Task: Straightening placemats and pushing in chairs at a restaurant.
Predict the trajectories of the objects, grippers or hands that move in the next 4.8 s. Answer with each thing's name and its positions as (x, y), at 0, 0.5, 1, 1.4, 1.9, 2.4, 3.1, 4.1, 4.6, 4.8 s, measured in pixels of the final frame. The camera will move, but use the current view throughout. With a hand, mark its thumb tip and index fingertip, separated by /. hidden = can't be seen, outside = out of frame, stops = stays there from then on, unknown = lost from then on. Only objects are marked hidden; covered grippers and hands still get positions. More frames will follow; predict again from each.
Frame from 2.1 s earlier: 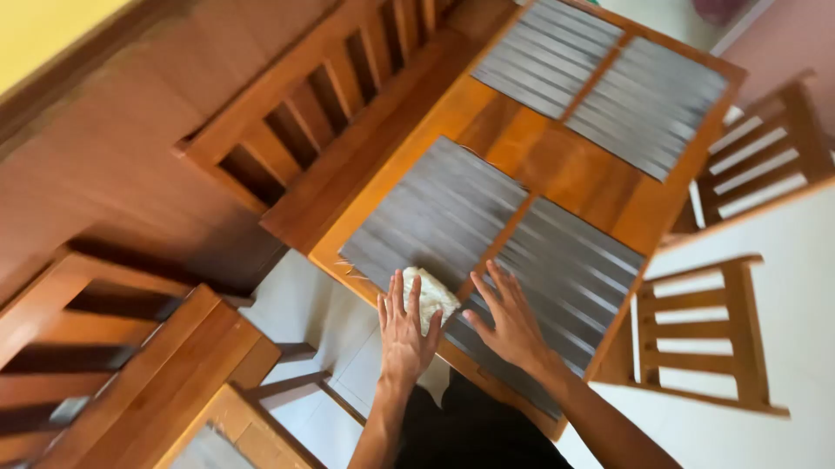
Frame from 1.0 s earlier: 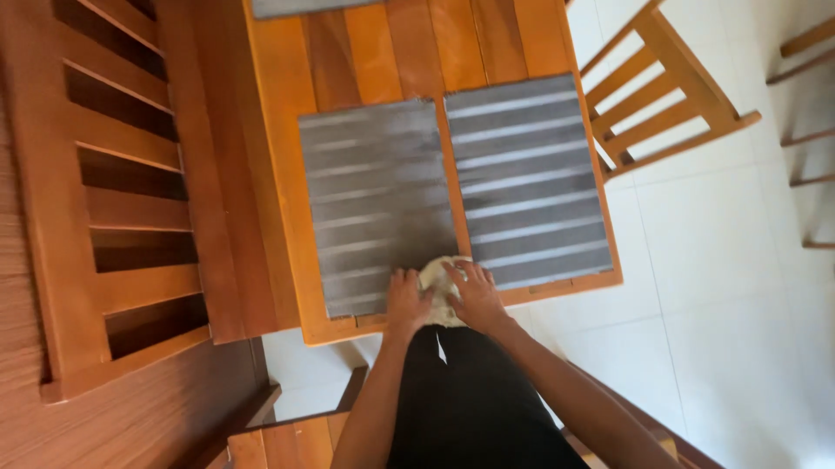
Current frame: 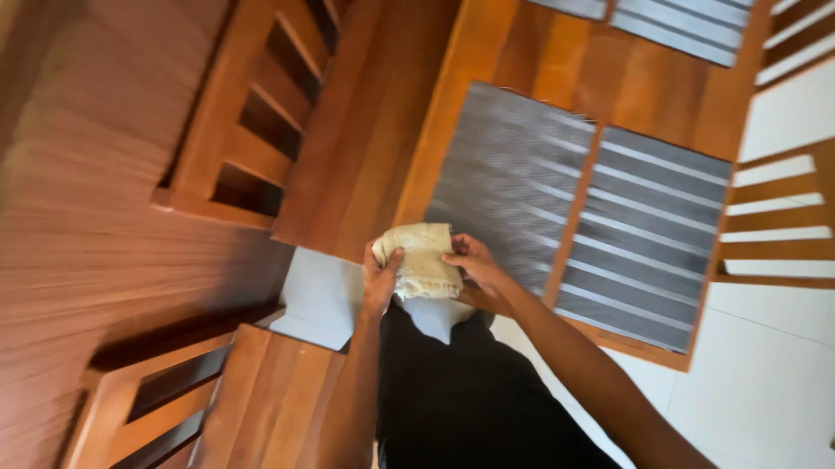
folded cream cleaning cloth: (420, 261) (381, 235) (395, 223) (385, 212) (442, 368) stops
grey striped placemat: (509, 189) (509, 189) (509, 189) (509, 189) (509, 189) (509, 189) (610, 306) (725, 372) (763, 369) (769, 362)
left hand: (400, 249)/(390, 238) (376, 235)/(358, 224) (386, 235)/(371, 219) (395, 236)/(382, 224) (402, 237)/(387, 220) (481, 279)/(469, 256) (510, 304)/(481, 288) (579, 325)/(568, 313) (614, 333)/(592, 312) (616, 338)/(585, 314)
right hand: (443, 257)/(444, 246) (408, 252)/(411, 244) (419, 245)/(428, 237) (412, 238)/(421, 231) (427, 248)/(438, 236) (503, 284)/(515, 269) (620, 309)/(640, 301) (719, 360)/(723, 346) (732, 358)/(750, 347) (732, 360)/(767, 346)

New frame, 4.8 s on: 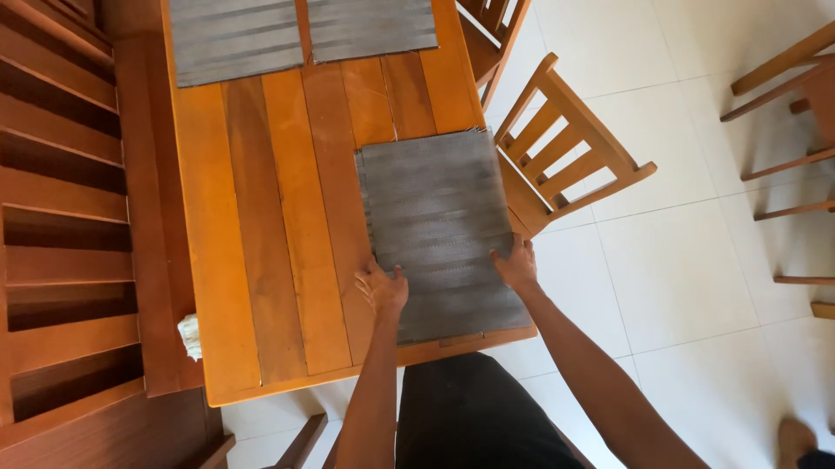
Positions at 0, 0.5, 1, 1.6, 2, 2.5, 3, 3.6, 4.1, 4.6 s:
grey striped placemat: (441, 234) (447, 234) (447, 227) (283, 232) stops
left hand: (397, 268)/(370, 258) (400, 268)/(379, 260) (405, 266)/(382, 247) (459, 230)/(441, 213) (525, 153)/(509, 140) (590, 53)/(574, 41) outside outside outside outside
right hand: (491, 252)/(516, 231) (503, 244)/(523, 237) (503, 243)/(523, 214) (517, 220)/(520, 199) (579, 146)/(576, 130) (650, 47)/(644, 34) outside outside outside outside

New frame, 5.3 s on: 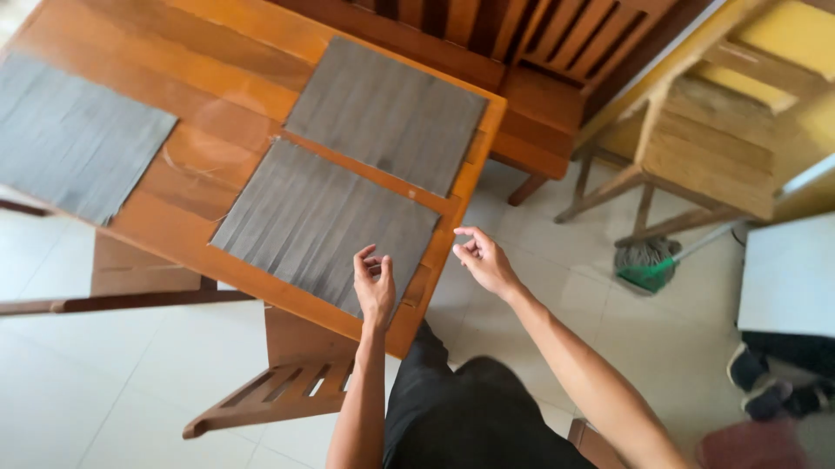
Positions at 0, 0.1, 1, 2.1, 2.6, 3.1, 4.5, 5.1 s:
grey striped placemat: (324, 231) (324, 231) (331, 181) (232, 115) (115, 103) outside outside outside
left hand: (387, 257)/(375, 247) (381, 251)/(368, 244) (348, 236)/(318, 255) (245, 193)/(237, 191) (137, 188)/(121, 188) outside outside outside
right hand: (456, 248)/(454, 233) (448, 226)/(446, 213) (390, 172)/(387, 149) (301, 98)/(291, 94) (205, 79)/(194, 77) (84, 97)/(73, 91) (55, 61)/(62, 51) (74, 50)/(88, 44)

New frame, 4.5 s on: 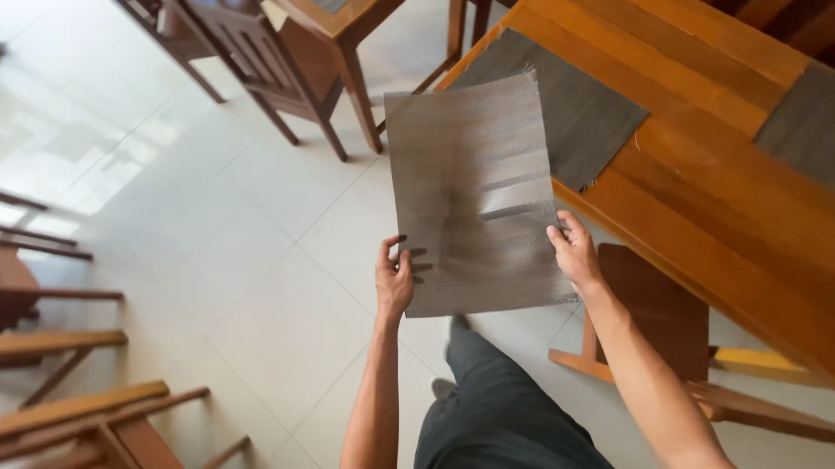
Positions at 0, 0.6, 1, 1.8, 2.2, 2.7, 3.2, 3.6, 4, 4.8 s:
grey striped placemat: (478, 195) (524, 157) (530, 158) (547, 197) (553, 233) (551, 239) (552, 251) (553, 258) (567, 258) (617, 276)
left hand: (406, 250)/(403, 237) (437, 161)/(442, 153) (455, 130)/(462, 124) (516, 137)/(527, 137) (550, 171)/(563, 174) (554, 186)/(566, 188) (552, 192)/(566, 194) (543, 197)/(570, 199) (554, 204)/(584, 203) (547, 362)/(573, 371)
right hand: (550, 229)/(551, 215) (562, 217)/(570, 209) (540, 222)/(548, 218) (512, 241)/(520, 249) (496, 264)/(503, 277) (496, 264)/(502, 278) (490, 271)/(490, 290) (484, 269)/(484, 291) (504, 264)/(506, 282) (511, 396)/(519, 415)

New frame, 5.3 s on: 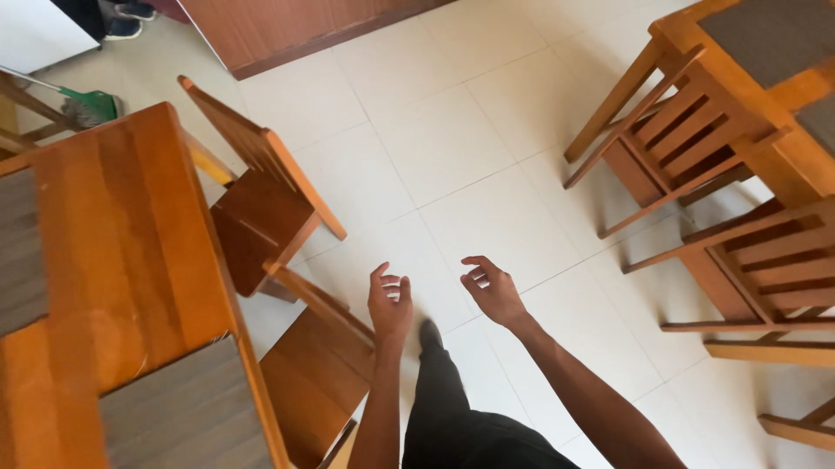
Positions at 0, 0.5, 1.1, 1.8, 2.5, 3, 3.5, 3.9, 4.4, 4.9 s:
grey striped placemat: (18, 250) (18, 250) (18, 250) (18, 250) (18, 250) (18, 250) (18, 250) (18, 250) (5, 213) (3, 211)
left hand: (406, 280)/(388, 263) (355, 127)/(340, 121) (295, 33)/(280, 35) outside outside/(94, 10) (48, 38)/(49, 48) (21, 102)/(28, 111) (46, 163)/(74, 169) (48, 184)/(74, 185) (38, 173)/(50, 184)
right hand: (464, 278)/(464, 263) (407, 117)/(406, 110) (330, 4)/(327, 4) outside outside (10, 29)/(7, 38) outside outside outside outside

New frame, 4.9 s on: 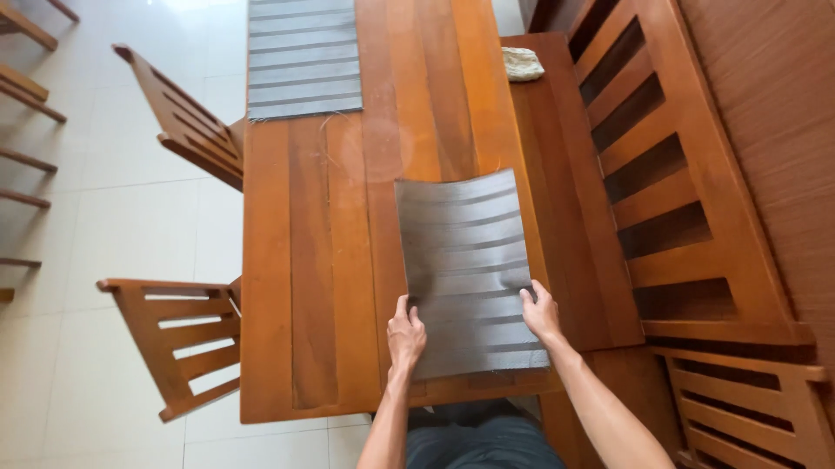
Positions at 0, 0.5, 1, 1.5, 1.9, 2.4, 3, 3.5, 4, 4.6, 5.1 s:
grey striped placemat: (471, 276) (334, 271) (170, 283) (95, 224) (82, 155) (30, 15) outside outside outside (255, 2) (243, 103)
left hand: (413, 307)/(408, 295) (300, 329)/(292, 319) (165, 351)/(163, 341) (93, 281)/(98, 272) (74, 211)/(81, 205) (45, 80)/(54, 77) (77, 32)/(88, 29) outside outside (304, 17)/(316, 19) (321, 107)/(330, 115)
right hand: (522, 289)/(532, 280) (424, 257)/(422, 251) (288, 243)/(285, 241) (231, 212)/(232, 209) (212, 163)/(211, 159) (175, 71)/(178, 68) (174, 36)/(180, 33) (242, 55)/(253, 54) (271, 85)/(282, 87) (270, 125)/(279, 137) (219, 164)/(223, 172)

